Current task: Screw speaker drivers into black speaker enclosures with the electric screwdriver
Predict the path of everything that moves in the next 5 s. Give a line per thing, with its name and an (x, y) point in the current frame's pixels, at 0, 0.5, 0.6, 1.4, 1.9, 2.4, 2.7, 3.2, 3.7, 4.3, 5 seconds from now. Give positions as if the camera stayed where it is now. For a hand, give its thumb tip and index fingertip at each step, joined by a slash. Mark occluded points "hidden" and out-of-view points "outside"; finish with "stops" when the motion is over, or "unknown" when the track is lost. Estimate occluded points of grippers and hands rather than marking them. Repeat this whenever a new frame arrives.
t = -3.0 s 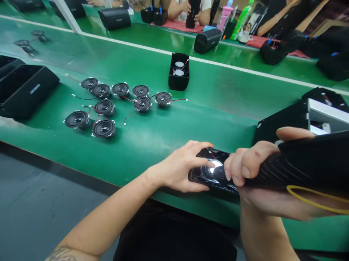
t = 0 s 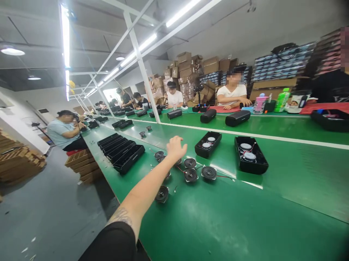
black speaker enclosure: (131, 159) (131, 157) (132, 154) outside outside stops
round speaker driver: (209, 173) (209, 173) (209, 173) (209, 172) (224, 166) (284, 206) (294, 215) (279, 233) (309, 238) outside outside
round speaker driver: (162, 194) (162, 194) (162, 194) (162, 194) (162, 194) (162, 197) (163, 187) (171, 210) (169, 211) (205, 259) outside
left hand: (185, 145)/(181, 140) (134, 160)/(129, 158) (134, 161)/(129, 160) outside (168, 214)/(176, 200) (159, 202)/(170, 187) (164, 190)/(160, 180) (169, 213)/(169, 203) (174, 213)/(169, 204) outside/(211, 246) outside

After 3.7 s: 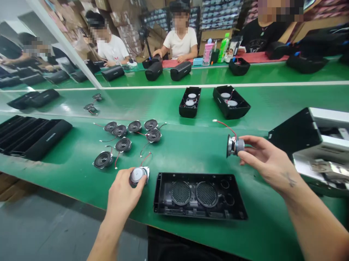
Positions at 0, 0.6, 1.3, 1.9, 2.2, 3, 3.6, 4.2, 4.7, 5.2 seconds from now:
black speaker enclosure: (199, 196) (199, 196) (199, 196) (199, 196) (199, 196) (199, 196) (199, 196) (199, 193) (208, 198) (253, 208)
round speaker driver: (235, 146) (212, 194) (206, 194) (208, 194) (208, 193) (208, 194) (207, 195) (268, 212) stops
round speaker driver: (139, 176) (178, 194) (182, 192) (183, 192) (184, 191) (184, 192) (183, 192) (241, 199) stops
left hand: (143, 176)/(137, 171) (176, 202)/(179, 184) (175, 201)/(185, 190) (180, 200)/(186, 190) (180, 199)/(187, 189) (179, 201)/(187, 189) (179, 199)/(187, 189) (195, 215)/(209, 190) (200, 205)/(220, 194) (244, 220)/(266, 208)
right hand: (236, 152)/(236, 142) (219, 202)/(218, 184) (209, 201)/(203, 186) (214, 201)/(206, 188) (213, 199)/(205, 186) stops

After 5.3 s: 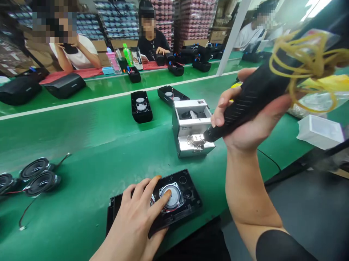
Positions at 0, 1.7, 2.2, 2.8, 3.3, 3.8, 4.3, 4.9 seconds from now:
black electric screwdriver: (267, 86) hidden (183, 142) (182, 128) (178, 141) (249, 91) (243, 92) (161, 155)
black speaker enclosure: (156, 204) (160, 204) (157, 202) (158, 202) (155, 204) (157, 202) (160, 203) (171, 195)
left hand: (161, 217)/(171, 194) (161, 221)/(171, 193) (161, 220)/(171, 194) (159, 220)/(170, 194) (157, 220)/(171, 193) (161, 216)/(173, 194) (161, 223)/(170, 199) (153, 230)/(168, 198)

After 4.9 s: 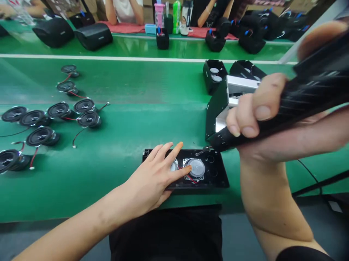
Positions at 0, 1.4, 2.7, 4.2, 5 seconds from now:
black electric screwdriver: (305, 91) (227, 106) hidden hidden hidden
black speaker enclosure: (185, 170) (182, 170) (190, 163) stops
round speaker driver: (67, 88) (67, 88) (94, 93) (111, 125) (111, 125)
round speaker driver: (70, 70) (70, 70) (70, 70) hidden (123, 106)
left hand: (169, 188)/(190, 168) (173, 190)/(192, 167) (106, 84)/(100, 78) unknown

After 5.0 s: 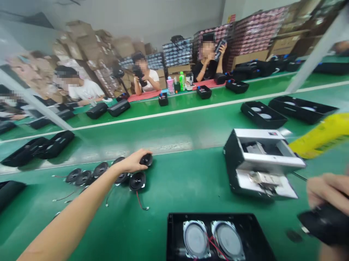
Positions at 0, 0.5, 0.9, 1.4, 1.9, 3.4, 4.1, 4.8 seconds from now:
black electric screwdriver: hidden outside outside outside (317, 203) (226, 180) (218, 188) outside
black speaker enclosure: (218, 238) (218, 238) (214, 243) (213, 245) (227, 246) (224, 249) (227, 253) (228, 249)
left hand: (149, 163)/(149, 155) (172, 239)/(181, 202) outside/(197, 229) (185, 259)/(197, 232) outside/(208, 236) outside/(208, 233) (195, 258)/(210, 234) (192, 253)/(208, 233)

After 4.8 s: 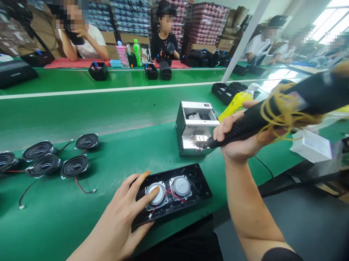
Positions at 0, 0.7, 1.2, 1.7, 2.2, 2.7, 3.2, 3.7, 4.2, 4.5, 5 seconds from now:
black electric screwdriver: (270, 115) (260, 105) (252, 104) (233, 127) (122, 147) (119, 158) (128, 154) (123, 158) (116, 158) (118, 150) (126, 154)
left hand: (144, 211)/(158, 191) (142, 213)/(157, 190) (143, 213)/(158, 191) (142, 220)/(153, 203) (148, 226)/(153, 200) (154, 205)/(139, 173) (157, 205)/(144, 183) (157, 204)/(144, 182) (156, 204)/(144, 183) (156, 203)/(143, 185) (153, 203)/(144, 183)
right hand: (286, 120)/(242, 110) (275, 105)/(246, 89) (273, 105)/(235, 97) (257, 92)/(227, 83) (84, 155)/(118, 125) (87, 169)/(120, 134) (125, 156)/(119, 135) (106, 165)/(119, 136) (107, 175)/(115, 150) (117, 178)/(112, 158) (128, 170)/(116, 164)

